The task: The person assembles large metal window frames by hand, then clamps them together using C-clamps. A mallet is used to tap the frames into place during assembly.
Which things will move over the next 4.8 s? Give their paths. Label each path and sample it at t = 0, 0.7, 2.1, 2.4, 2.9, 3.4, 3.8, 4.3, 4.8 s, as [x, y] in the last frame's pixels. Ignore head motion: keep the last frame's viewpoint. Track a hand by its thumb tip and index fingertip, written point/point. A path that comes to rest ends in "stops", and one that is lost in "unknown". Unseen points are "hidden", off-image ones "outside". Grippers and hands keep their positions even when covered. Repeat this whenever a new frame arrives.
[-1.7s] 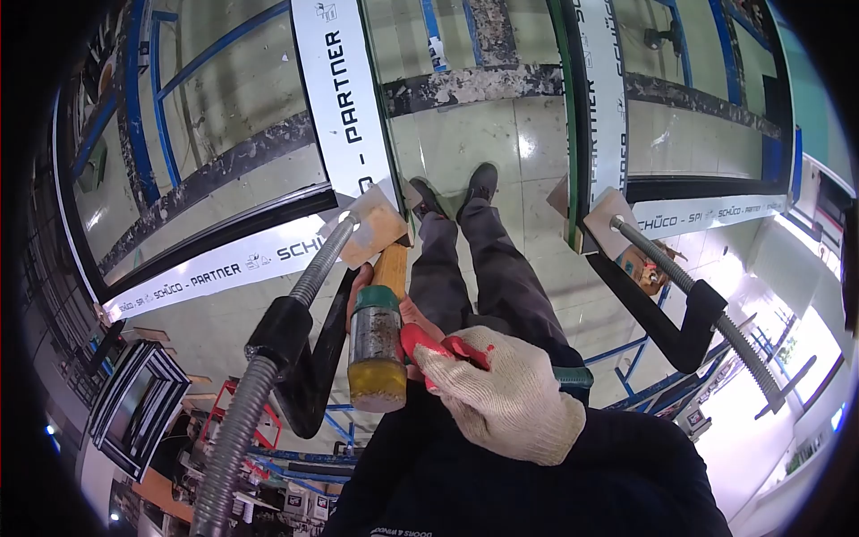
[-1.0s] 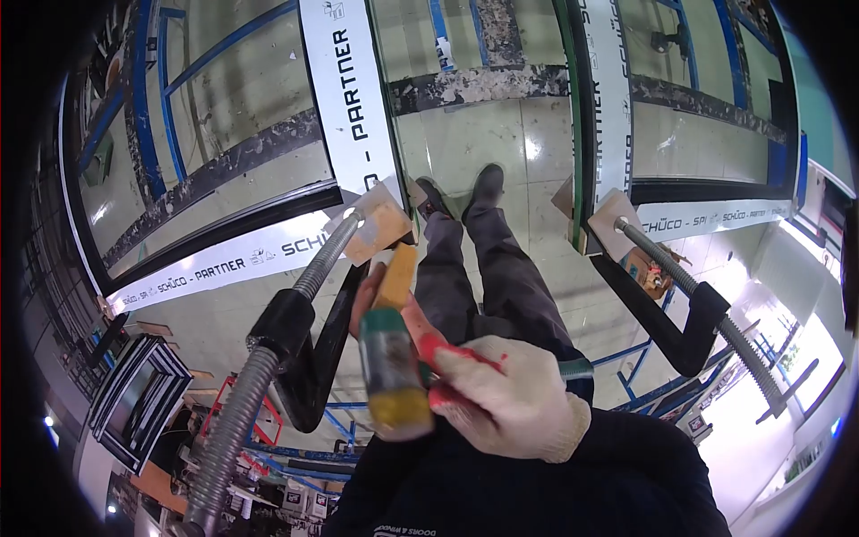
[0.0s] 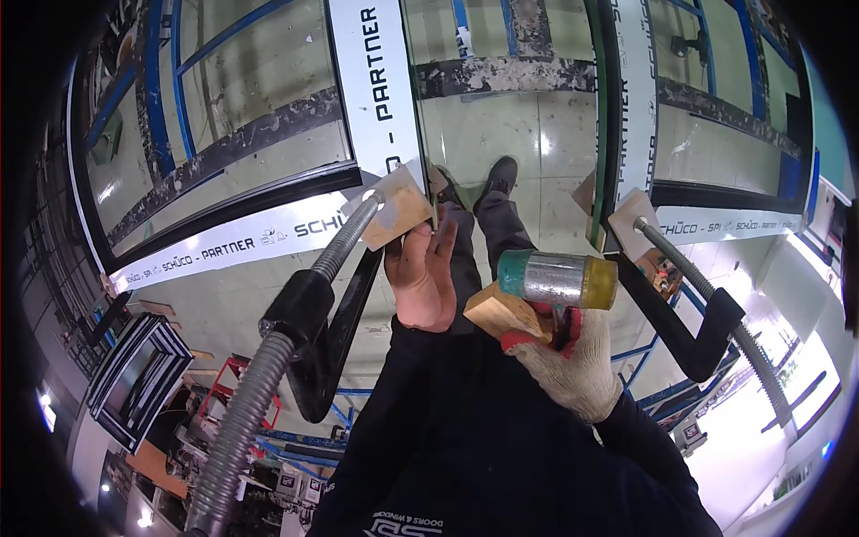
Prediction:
green and yellow mallet: [557, 279] [551, 278] [478, 280] [478, 276] [453, 298] [459, 327] [527, 318] [589, 294] [574, 298]
wooden block: [506, 314] [501, 315] hidden hidden hidden [440, 259] [460, 295] [536, 353] [534, 356]
left hand: [416, 227]/[417, 207] [421, 227]/[424, 218] [469, 261]/[476, 230] [501, 274]/[473, 230] [477, 276]/[456, 243] [469, 285]/[452, 257] [505, 335]/[481, 277] [415, 231]/[410, 218] [439, 244]/[429, 225]
right hand: [509, 345]/[531, 294] [502, 346]/[527, 293] [481, 332]/[500, 293] [487, 330]/[502, 295] [473, 349]/[485, 326] [459, 371]/[462, 345] [468, 369]/[507, 308] [541, 357]/[583, 311] [536, 364]/[577, 311]

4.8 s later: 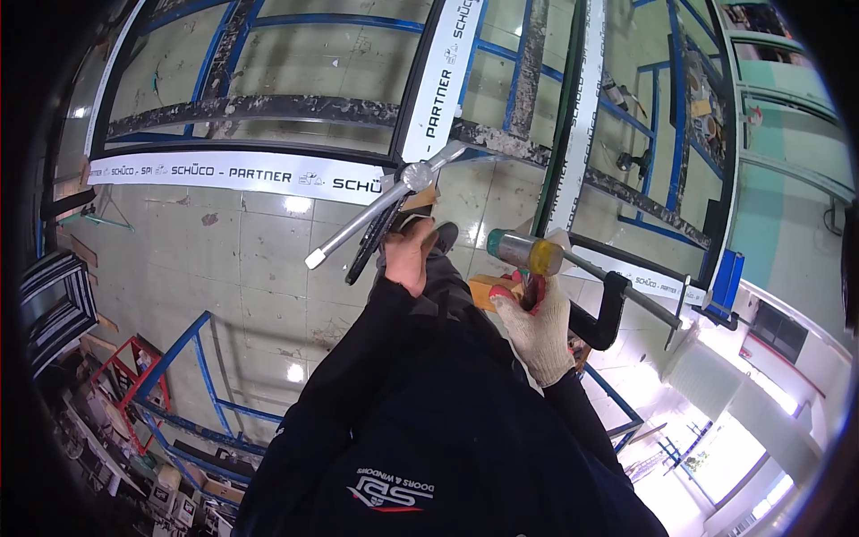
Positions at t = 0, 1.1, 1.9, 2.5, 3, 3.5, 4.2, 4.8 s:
green and yellow mallet: [523, 251] [483, 205] [458, 221] [483, 216] [524, 256] [545, 265] [545, 263] [536, 267]
wooden block: [494, 291] [451, 226] [445, 234] [444, 224] [498, 293] [523, 304] [533, 302] [525, 308]
left hand: [429, 227]/[424, 217] [429, 225]/[447, 213] [422, 229]/[437, 219] [429, 236]/[447, 232] [430, 229]/[430, 222] [427, 210]/[417, 201] [420, 216]/[417, 210] [417, 212]/[417, 209]
right hand: [497, 293]/[523, 264] [477, 239]/[482, 228] [467, 258]/[469, 246] [458, 264]/[480, 228] [477, 310]/[512, 261] [503, 323]/[534, 272] [510, 329]/[543, 276] [503, 335]/[537, 286]

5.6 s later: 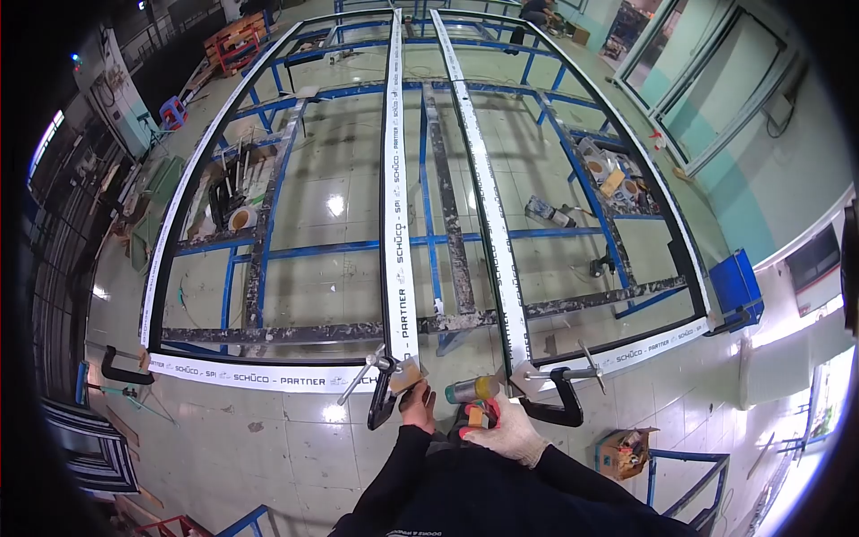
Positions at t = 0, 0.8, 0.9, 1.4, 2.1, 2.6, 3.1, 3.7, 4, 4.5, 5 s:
green and yellow mallet: [471, 391] [468, 393] [469, 393] [456, 395] [424, 370] [432, 384] [432, 378] [435, 376] [446, 387] [473, 402] [540, 456]
wooden block: [475, 418] [470, 421] [471, 422] [458, 424] [424, 394] [428, 395] [433, 396] [433, 394] [453, 413] [470, 425] hidden
left hand: [421, 385]/[420, 383] [419, 387]/[417, 383] [421, 384]/[417, 381] [423, 386]/[428, 384] [415, 401]/[428, 395] [412, 396]/[417, 402] [414, 395]/[423, 385] [418, 399]/[429, 392] [441, 410]/[459, 408] [420, 385]/[416, 381] [416, 383]/[415, 382]
right hand: [464, 437]/[481, 402] [461, 438]/[471, 403] [462, 438]/[471, 403] [448, 439]/[458, 410] [421, 409]/[426, 386] [438, 404]/[441, 396] [436, 400]/[436, 393] [434, 406]/[443, 388] [433, 432]/[451, 393] [458, 440]/[479, 410] [532, 476]/[547, 466]

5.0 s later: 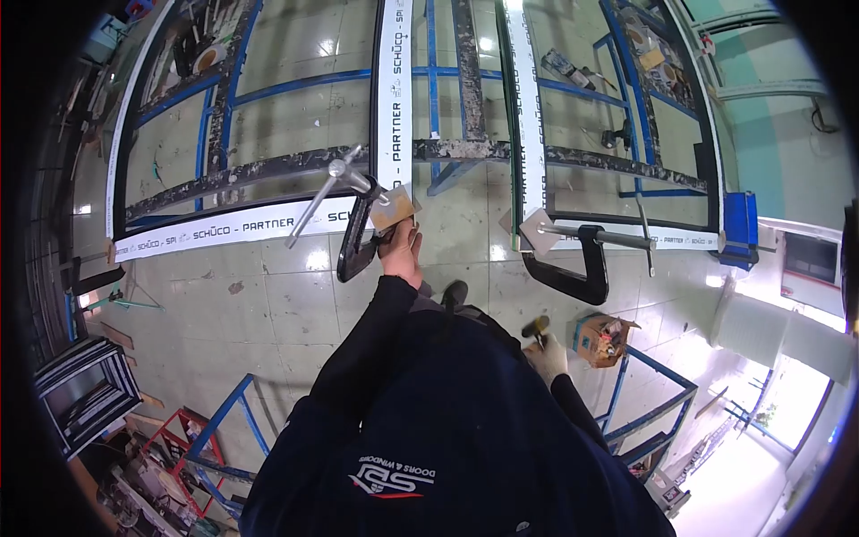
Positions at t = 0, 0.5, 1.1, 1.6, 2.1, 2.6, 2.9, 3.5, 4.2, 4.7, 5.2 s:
green and yellow mallet: [536, 328] [559, 349] [575, 348] [571, 355] [568, 354] [604, 337] [569, 336] [564, 287] [569, 268] [560, 305] [547, 329]
wooden block: hidden hidden hidden hidden hidden [588, 355] [573, 327] [535, 263] [536, 257] [530, 287] [527, 332]
left hand: [406, 221]/[404, 219] [434, 268]/[419, 240] [420, 268]/[423, 238] [516, 285]/[534, 251] [517, 282]/[535, 249] [542, 314]/[536, 284] [566, 349]/[568, 314] [546, 279]/[529, 260] [547, 268]/[530, 258] [533, 300]/[530, 285] [523, 248]/[508, 235]
right hand: [525, 350]/[541, 340] [550, 361]/[559, 362] [565, 363]/[575, 360] [561, 368]/[569, 367] [558, 367]/[565, 366] [581, 361]/[598, 342] [556, 358]/[571, 326] [558, 307]/[561, 302] [562, 286]/[565, 284] [530, 313]/[550, 299] [523, 341]/[542, 331]

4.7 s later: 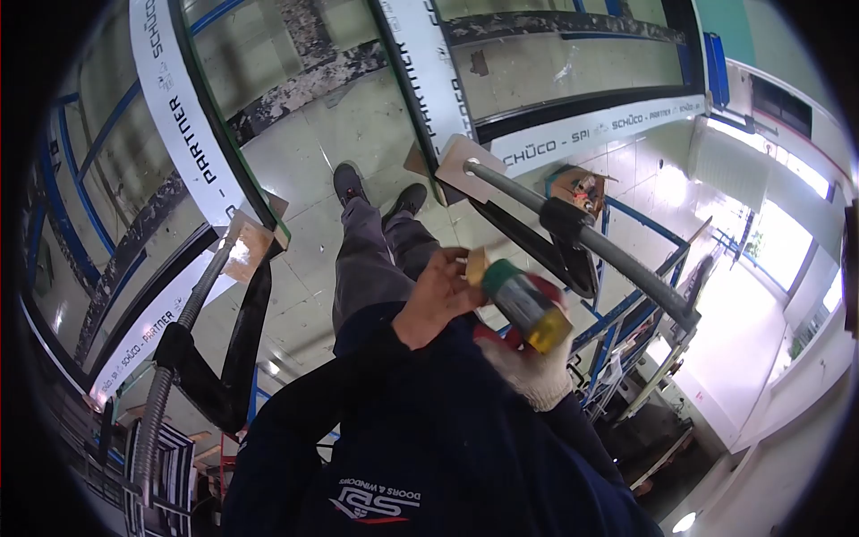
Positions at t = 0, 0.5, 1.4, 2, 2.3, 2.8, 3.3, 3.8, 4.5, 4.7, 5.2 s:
green and yellow mallet: [525, 305] [514, 316] [503, 310] [481, 312] [488, 266] [498, 260] [504, 265] [484, 264] [492, 267] [497, 267] [497, 288]
wooden block: [476, 267] [487, 329] [478, 321] [415, 196] [392, 204] [403, 192] [412, 182] [426, 184] [436, 189] [420, 185] [438, 221]
left hand: [484, 295]/[476, 256] [452, 202]/[424, 179] [472, 316]/[472, 277] [417, 213]/[421, 185] [388, 209]/[407, 195] [395, 204]/[398, 187] [358, 204]/[365, 182] [380, 215]/[377, 184] [396, 230]/[389, 192] [367, 201]/[377, 188] [411, 220]/[422, 206]
right hand: [482, 333]/[508, 294] [484, 348]/[506, 317] [477, 342]/[500, 306] [489, 340]/[501, 305] [488, 320]/[512, 272] [494, 316]/[515, 268] [499, 317]/[518, 268] [484, 318]/[506, 267] [492, 317]/[512, 265] [498, 317]/[518, 268] [497, 327]/[517, 291]

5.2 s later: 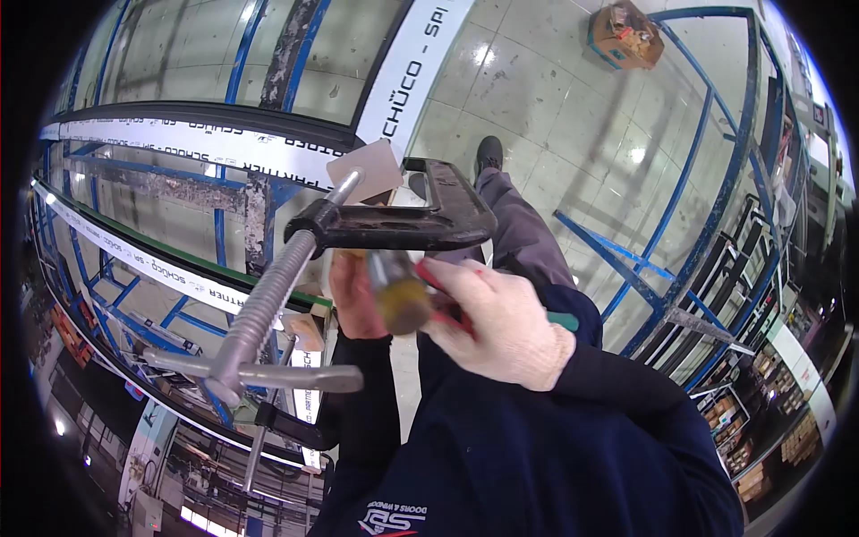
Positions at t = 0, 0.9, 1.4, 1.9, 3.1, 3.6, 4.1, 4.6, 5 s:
green and yellow mallet: [397, 287] [476, 276] [470, 278] [476, 274] [463, 285] [403, 307] [370, 287] [373, 281] [359, 285]
wooden block: [390, 227] [438, 290] [436, 294] [439, 292] [413, 292] [361, 212] [357, 216] stops
left hand: [336, 264]/[361, 232] [377, 215]/[362, 203] [383, 208]/[370, 193] [379, 204]/[376, 193] [365, 260]/[386, 226] [350, 251]/[345, 219] [340, 249]/[346, 229] [320, 259]/[337, 222] [328, 272]/[332, 247]
right hand: [436, 318]/[431, 272] [468, 311]/[482, 261] [465, 316]/[477, 268] [469, 312]/[483, 265] [461, 309]/[462, 263] [437, 324]/[434, 286] [417, 311]/[404, 263] [430, 300]/[416, 273] [422, 303]/[407, 271]

